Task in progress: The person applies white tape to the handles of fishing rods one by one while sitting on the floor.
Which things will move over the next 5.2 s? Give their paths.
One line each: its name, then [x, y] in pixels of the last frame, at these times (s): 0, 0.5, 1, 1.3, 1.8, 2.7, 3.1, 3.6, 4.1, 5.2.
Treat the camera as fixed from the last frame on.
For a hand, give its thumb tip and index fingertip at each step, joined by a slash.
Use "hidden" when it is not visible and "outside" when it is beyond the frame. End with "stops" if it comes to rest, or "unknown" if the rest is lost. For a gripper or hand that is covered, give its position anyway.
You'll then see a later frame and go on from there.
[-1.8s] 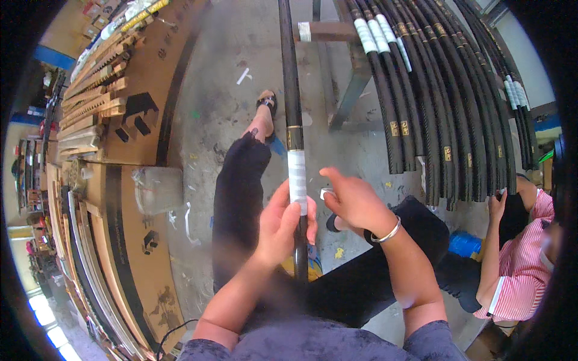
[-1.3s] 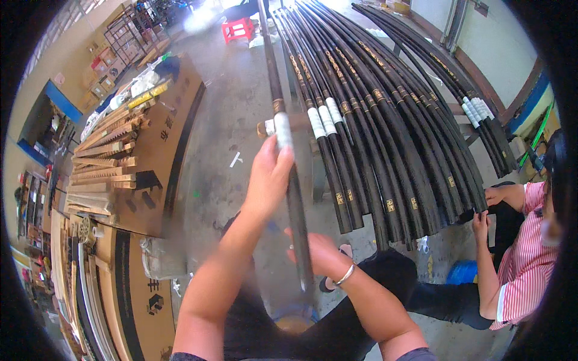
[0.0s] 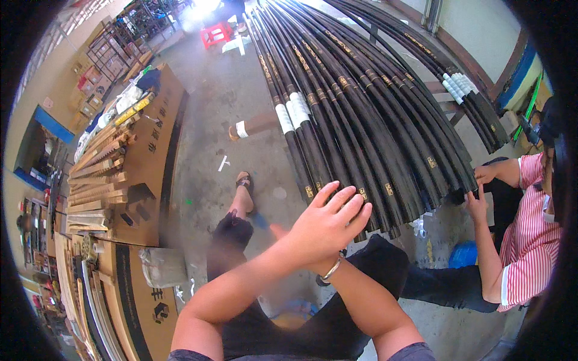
black fishing rod with gold lettering: [312, 99] [301, 77] [263, 109] [263, 170] [271, 192] [269, 212] [269, 212] [269, 212] [276, 215] [277, 212]
roll of white tape: hidden hidden hidden [304, 244] [311, 231] [295, 248] [300, 241] [300, 243] [295, 249] [298, 251]
left hand: [349, 237]/[370, 204] [314, 204]/[314, 156] [299, 218]/[299, 199] [296, 271]/[294, 256] [301, 291]/[295, 275] [293, 261]/[278, 246] [291, 258]/[282, 250] [285, 265]/[267, 248] [294, 268]/[274, 246] [292, 267]/[282, 246]
right hand: [274, 243]/[279, 224] [273, 240]/[279, 220] [280, 243]/[285, 222] [299, 250]/[299, 227] [303, 235]/[309, 212] [302, 264]/[293, 235] [306, 265]/[293, 238] [304, 254]/[298, 248] [289, 243]/[292, 248] [288, 247]/[293, 250]

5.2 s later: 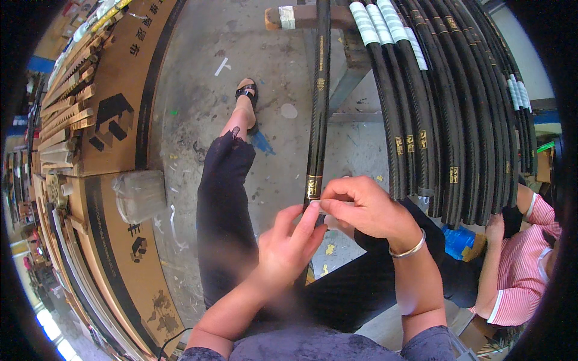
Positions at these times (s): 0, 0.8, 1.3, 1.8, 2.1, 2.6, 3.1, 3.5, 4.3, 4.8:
black fishing rod with gold lettering: [317, 153] [315, 152] [315, 152] [314, 153] [311, 153] [312, 150] [303, 146] [301, 147] [304, 154] [300, 156]
roll of white tape: [334, 212] [334, 213] [335, 213] [334, 212] [332, 213] [332, 211] [323, 204] [331, 207] [331, 215] [330, 215]
left hand: [317, 229]/[314, 204] [316, 229]/[312, 203] [316, 228]/[313, 202] [313, 228]/[310, 201] [311, 227]/[305, 203] [313, 229]/[296, 202] [299, 221]/[290, 195] [297, 222]/[289, 195] [300, 224]/[285, 197] [294, 226]/[280, 198]
right hand: [323, 206]/[325, 208] [322, 205]/[324, 207] [323, 204]/[324, 208] [322, 205]/[325, 212] [319, 207]/[321, 210] [319, 203]/[319, 207] [308, 204]/[309, 204] [315, 210]/[315, 197] [319, 219]/[318, 195] [316, 222]/[319, 197]

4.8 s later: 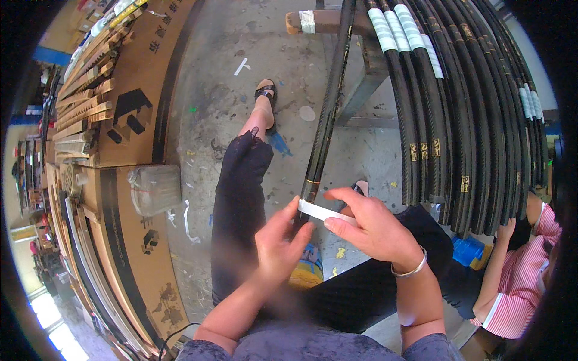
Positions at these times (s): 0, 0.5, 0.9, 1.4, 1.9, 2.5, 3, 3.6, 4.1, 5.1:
left hand: [308, 227]/[295, 198] [304, 226]/[289, 208] stops

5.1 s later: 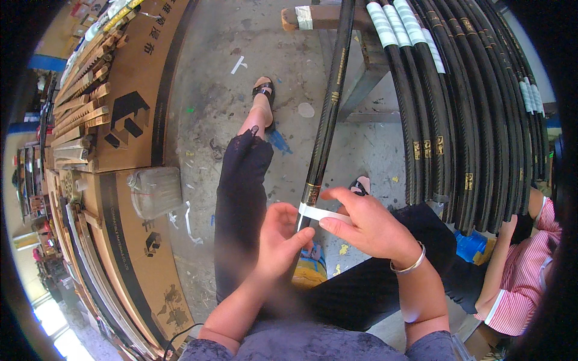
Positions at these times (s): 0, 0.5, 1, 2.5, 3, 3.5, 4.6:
black fishing rod with gold lettering: [319, 162] [320, 162] [322, 161] [326, 132] [337, 132] [334, 130] [330, 133]
roll of white tape: [340, 218] [339, 218] [338, 218] [314, 188] [313, 187] [315, 184] hidden
left hand: [313, 230]/[295, 209] [310, 228]/[297, 211] [307, 227]/[297, 213] [318, 233]/[318, 220] [323, 228]/[321, 217] [319, 229]/[317, 217] [325, 232]/[319, 219]
right hand: [325, 223]/[329, 198] [324, 223]/[327, 199] [321, 221]/[325, 202] [316, 183]/[310, 187] [318, 184]/[310, 180] [323, 186]/[313, 179] [324, 196]/[320, 187]

